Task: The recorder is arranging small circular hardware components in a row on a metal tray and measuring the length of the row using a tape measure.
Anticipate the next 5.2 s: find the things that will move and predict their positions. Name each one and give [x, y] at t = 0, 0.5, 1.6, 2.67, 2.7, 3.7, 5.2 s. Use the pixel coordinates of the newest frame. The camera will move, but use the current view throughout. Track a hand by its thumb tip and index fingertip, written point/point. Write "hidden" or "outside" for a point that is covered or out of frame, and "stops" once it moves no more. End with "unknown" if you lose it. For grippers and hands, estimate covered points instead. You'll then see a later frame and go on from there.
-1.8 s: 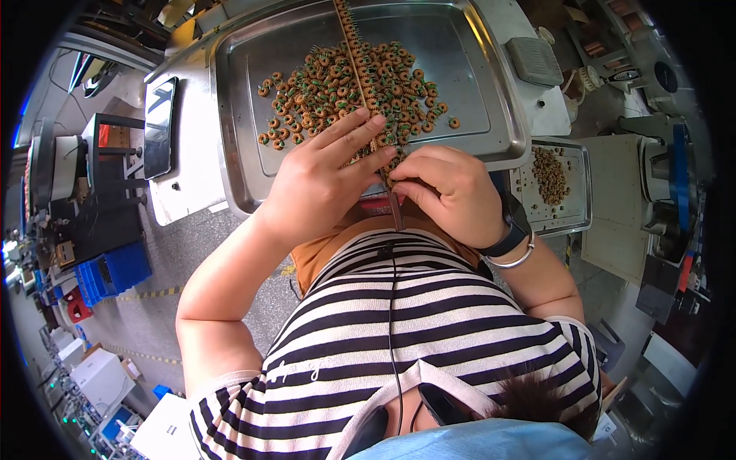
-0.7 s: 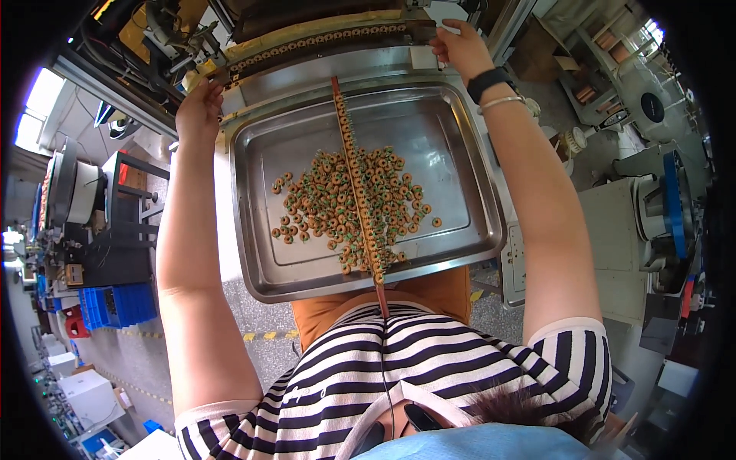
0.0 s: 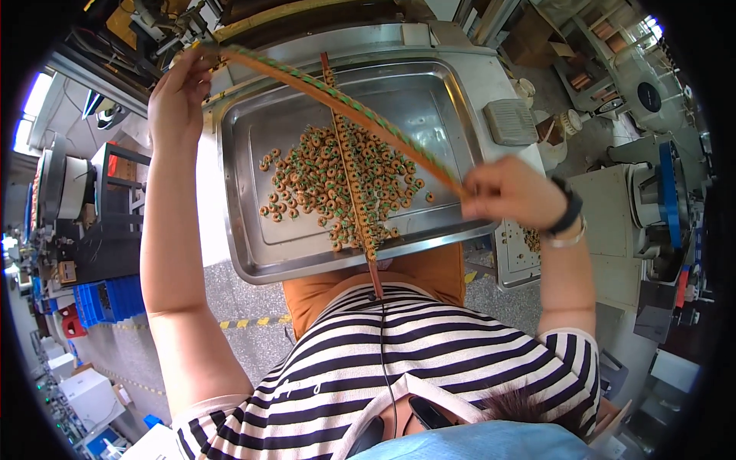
long brown strip holding ring coils: [353, 178] [353, 174] [398, 133] [305, 24] [304, 24] [306, 13] [306, 13]
long brown strip with yellow tape face: [351, 109] [447, 143] [454, 145] [454, 145] [454, 145] [454, 145] [498, 253]
left hand: [186, 57]/[198, 50] [361, 250]/[358, 229] [256, 228]/[271, 210] [198, 60]/[197, 57] [199, 60]/[198, 57] [262, 92]/[253, 55] [425, 293]/[430, 271]
right hand: [468, 209]/[475, 192] [472, 266]/[471, 258] [546, 67]/[527, 56] outside outside/[415, 0] [504, 63]/[503, 70] [598, 226]/[589, 213]

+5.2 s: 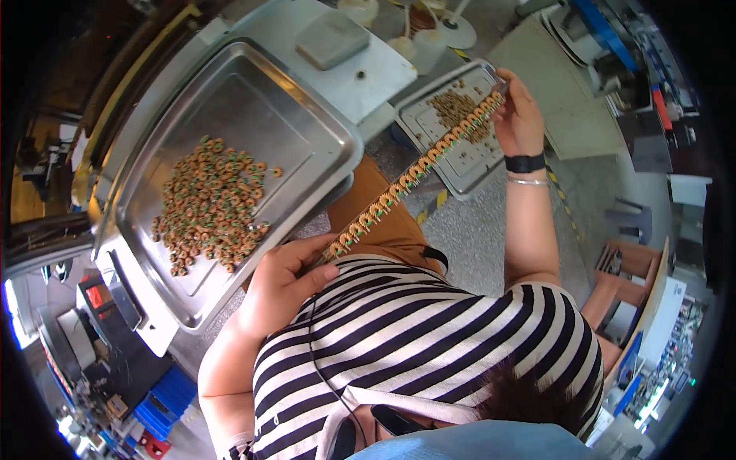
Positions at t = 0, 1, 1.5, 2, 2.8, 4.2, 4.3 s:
long brown strip with yellow tape face: [416, 172] [417, 146] [428, 142] [431, 151] [432, 122] [208, 180] [212, 200]
left hand: [331, 266]/[333, 239] [340, 208]/[349, 212] [376, 183]/[375, 193] [389, 179]/[382, 192] [392, 159]/[386, 173] [295, 273]/[296, 258] [282, 275]/[285, 262]
right hand: [517, 81]/[498, 72] [446, 137]/[427, 148] [434, 135]/[432, 141] [474, 122]/[470, 125] [408, 152]/[407, 159] [438, 44]/[426, 36] [334, 80]/[320, 75]

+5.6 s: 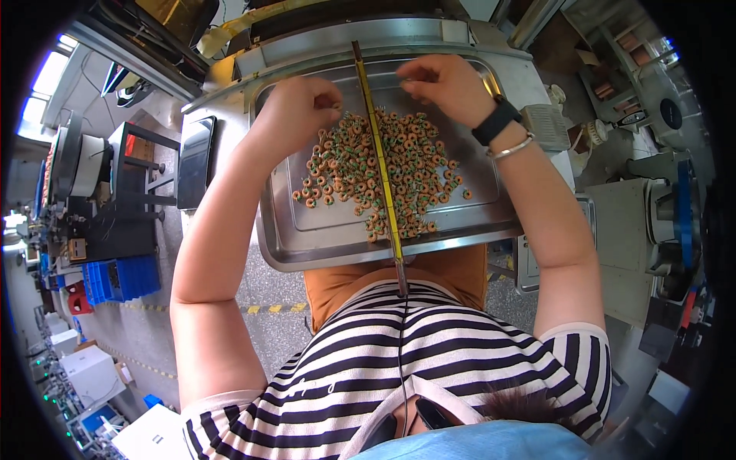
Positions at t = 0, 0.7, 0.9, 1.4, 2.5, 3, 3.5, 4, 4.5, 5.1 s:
left hand: [334, 114]/[335, 104] [342, 78]/[345, 70] [343, 75]/[345, 67] [349, 69]/[351, 61] [353, 93]/[351, 85] [340, 99]/[352, 89] [345, 106]/[357, 96] [357, 90]/[359, 64] [359, 92]/[369, 70] [402, 326]/[421, 308]
right hand: [407, 85]/[404, 79] [364, 66]/[364, 63] [363, 68]/[365, 65] [367, 64]/[364, 54] [419, 115]/[420, 110] [384, 83]/[386, 76] [370, 83]/[372, 74] [372, 89]/[370, 76] [376, 96]/[376, 86] [438, 108]/[438, 107]

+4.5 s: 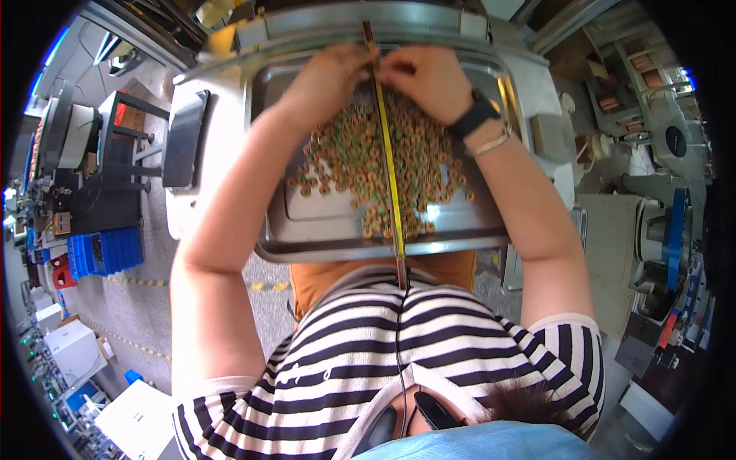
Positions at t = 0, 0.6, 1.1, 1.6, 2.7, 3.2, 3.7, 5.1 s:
left hand: [365, 71]/[378, 49] [396, 327]/[417, 310] [398, 329]/[375, 318] [185, 243]/[178, 203] unknown
right hand: [383, 77]/[384, 66] [449, 98]/[447, 97] [466, 108]/[460, 100] [471, 107]/[466, 103] [467, 104]/[463, 103] [426, 93]/[427, 80] [429, 102]/[426, 94] [400, 92]/[403, 85]

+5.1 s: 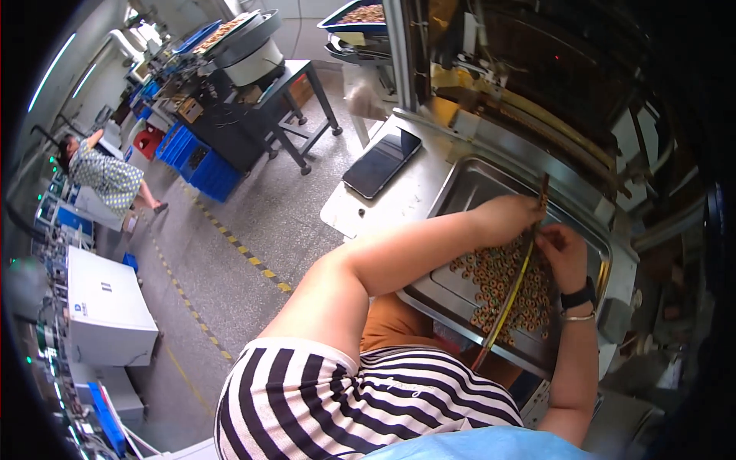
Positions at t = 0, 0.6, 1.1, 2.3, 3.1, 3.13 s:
left hand: [523, 228]/[540, 213] [519, 220]/[530, 210] [515, 229]/[518, 224] [508, 226]/[515, 224] [526, 227]/[534, 215] [525, 223]/[535, 211]
right hand: [539, 238]/[542, 234] [564, 237]/[567, 224] [566, 252]/[568, 242] [528, 245]/[530, 240] [535, 236]/[541, 232] [535, 239]/[541, 234]

